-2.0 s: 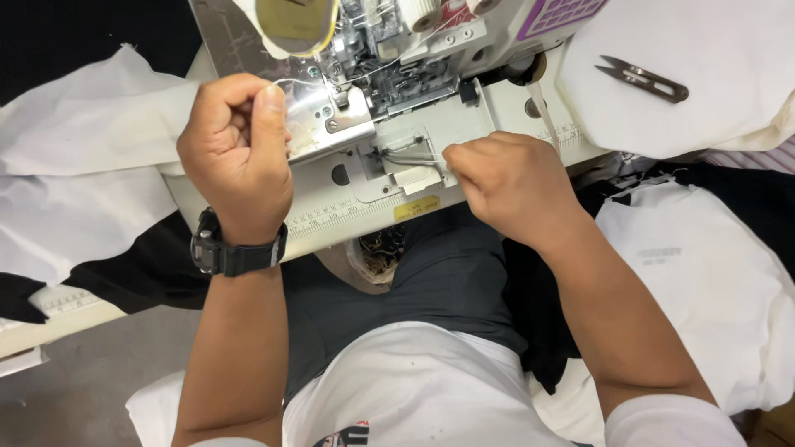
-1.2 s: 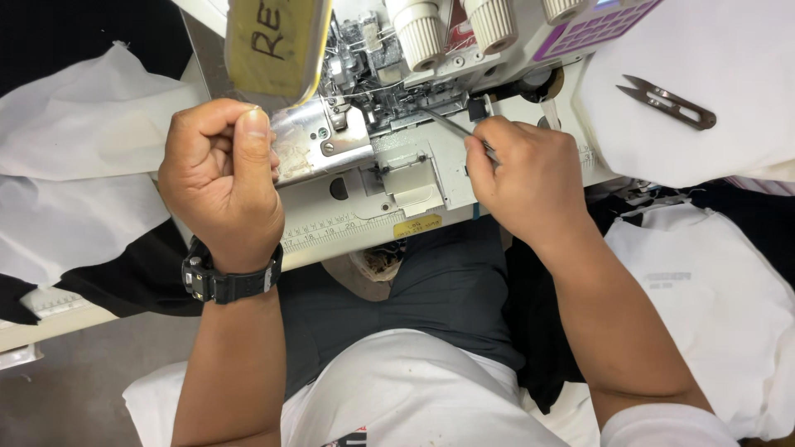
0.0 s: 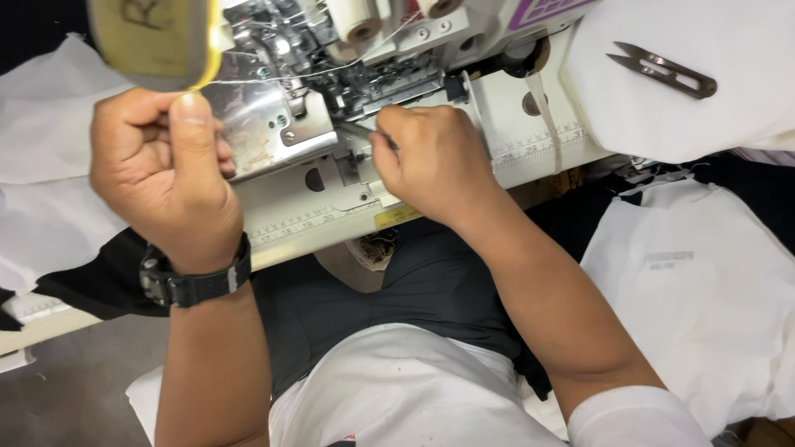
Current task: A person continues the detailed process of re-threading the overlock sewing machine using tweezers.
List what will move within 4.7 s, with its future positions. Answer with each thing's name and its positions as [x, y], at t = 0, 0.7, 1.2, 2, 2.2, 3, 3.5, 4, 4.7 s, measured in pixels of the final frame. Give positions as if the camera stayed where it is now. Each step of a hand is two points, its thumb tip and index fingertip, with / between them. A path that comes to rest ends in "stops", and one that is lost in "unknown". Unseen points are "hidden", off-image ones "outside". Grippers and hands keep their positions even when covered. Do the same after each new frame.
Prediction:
metal tweezers: [371, 134] [386, 136] [387, 133] [410, 148] [390, 143] [386, 177] [386, 159] [413, 182] [414, 183]
white thread: [273, 79] [267, 83] [271, 82] [271, 84] [268, 89] [250, 94] [248, 95] [263, 82] [260, 78]
left hand: [182, 104]/[183, 116] [184, 102]/[180, 120] [183, 101]/[181, 116] [185, 104]/[190, 118] [184, 103]/[195, 121] [178, 120]/[190, 136] [180, 121]/[192, 139] [191, 119]/[198, 133] [185, 110]/[196, 121]
right hand: [383, 141]/[403, 160] [397, 143]/[413, 166] [394, 141]/[420, 156] [423, 155]/[460, 170] [399, 149]/[431, 163] [401, 182]/[438, 197] [408, 167]/[445, 173] [433, 190]/[479, 202] [439, 199]/[451, 200]

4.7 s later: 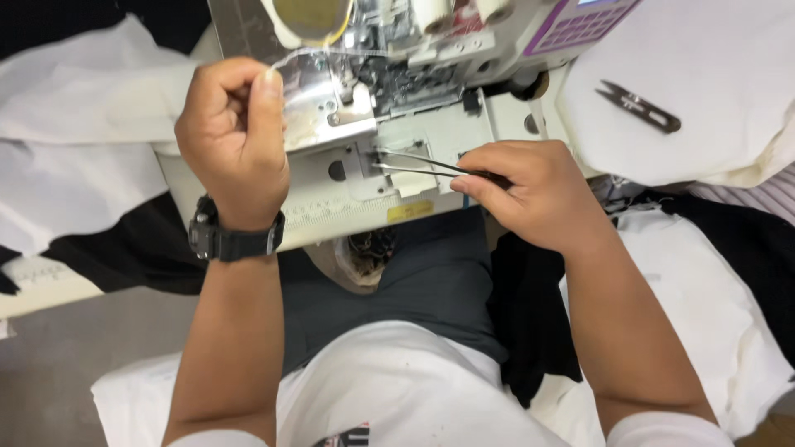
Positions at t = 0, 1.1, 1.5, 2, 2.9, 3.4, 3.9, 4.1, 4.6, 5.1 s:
metal tweezers: [437, 168] [495, 148] [516, 141] [422, 86] [422, 100] [420, 102] [421, 102] [421, 99] [433, 108] [439, 118]
white thread: [333, 51] [345, 53] [320, 56] [310, 50] [312, 52] [310, 50] [312, 52] [309, 52] [288, 75] [289, 73]
left hand: [266, 68]/[273, 80] [272, 78]/[271, 87] [268, 81]/[271, 91] [268, 71]/[272, 96] [272, 71]/[273, 97] [271, 72]/[276, 97] [271, 76]/[275, 94] [272, 74]/[271, 93] [263, 77]/[254, 90] [264, 77]/[255, 90]
right hand: [459, 182]/[468, 187] outside [530, 145]/[518, 127] [419, 98]/[413, 90] [416, 103]/[437, 126] [416, 105]/[427, 121] [423, 111]/[445, 130] [422, 112]/[437, 124] [419, 108]/[440, 126] [425, 109]/[447, 136]

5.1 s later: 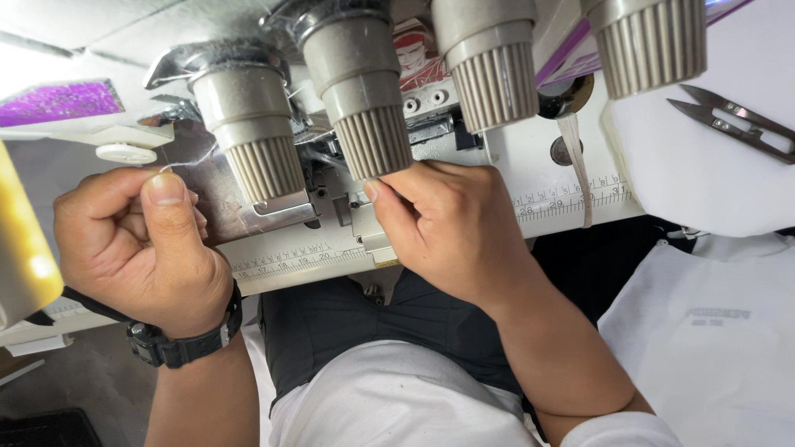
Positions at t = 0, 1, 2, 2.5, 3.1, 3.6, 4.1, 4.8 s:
metal tweezers: [400, 196] hidden [387, 176] [394, 198] [369, 202] [371, 202] [370, 185] [363, 190]
white thread: [199, 160] [171, 163] [168, 165] [166, 166] [169, 159] [174, 155] stops
right hand: [381, 185]/[411, 222] [403, 180]/[415, 217] [390, 183]/[407, 200] [401, 210]/[426, 231] [399, 212]/[426, 247] [397, 210]/[421, 247] [392, 196]/[418, 231] [398, 201]/[416, 232]

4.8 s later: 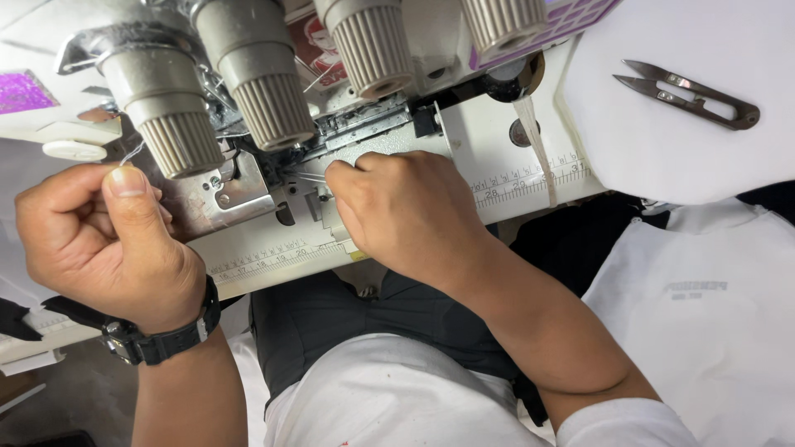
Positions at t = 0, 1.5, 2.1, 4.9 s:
metal tweezers: [323, 180] [411, 202] hidden hidden
white thread: [132, 153] [187, 140] [181, 146] [182, 160]
left hand: [118, 176]/[116, 191] [112, 187]/[120, 196] [113, 189]/[119, 202] [118, 195]/[126, 214]
right hand: [360, 190]/[377, 218] [390, 213]/[419, 223] outside unknown

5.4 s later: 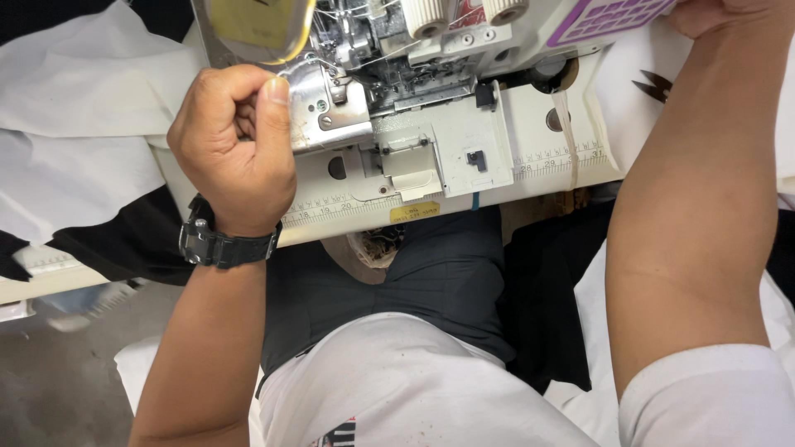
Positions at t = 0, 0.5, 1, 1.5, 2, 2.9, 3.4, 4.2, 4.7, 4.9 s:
metal tweezers: hidden hidden [441, 141] [430, 110] [427, 116] [428, 121] [427, 120] [413, 104] [411, 110] [406, 98]
white thread: [333, 66] [352, 63] [335, 67] [328, 71] [327, 71] [326, 73] [324, 72] [335, 70] [340, 69] [344, 67]

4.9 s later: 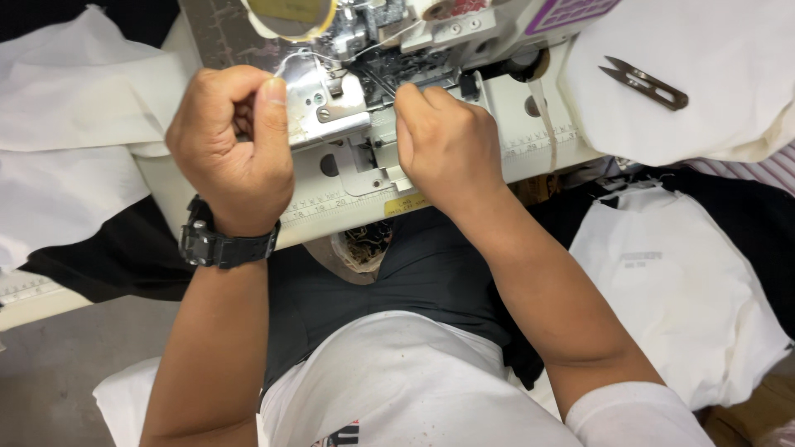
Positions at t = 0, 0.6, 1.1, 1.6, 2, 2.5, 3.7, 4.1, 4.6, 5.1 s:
metal tweezers: [390, 92] [418, 157] [429, 152] [451, 127] [397, 105] [390, 96] [405, 119] [405, 113] [400, 101] [391, 89]
right hand: [415, 116]/[420, 138] [429, 171]/[453, 184] [450, 164]/[488, 169] [446, 149]/[454, 155] [416, 132]/[409, 105] [421, 131]/[402, 103] [424, 146]/[417, 127] [423, 139]/[413, 117] [421, 126]/[408, 117] [424, 122]/[418, 128]

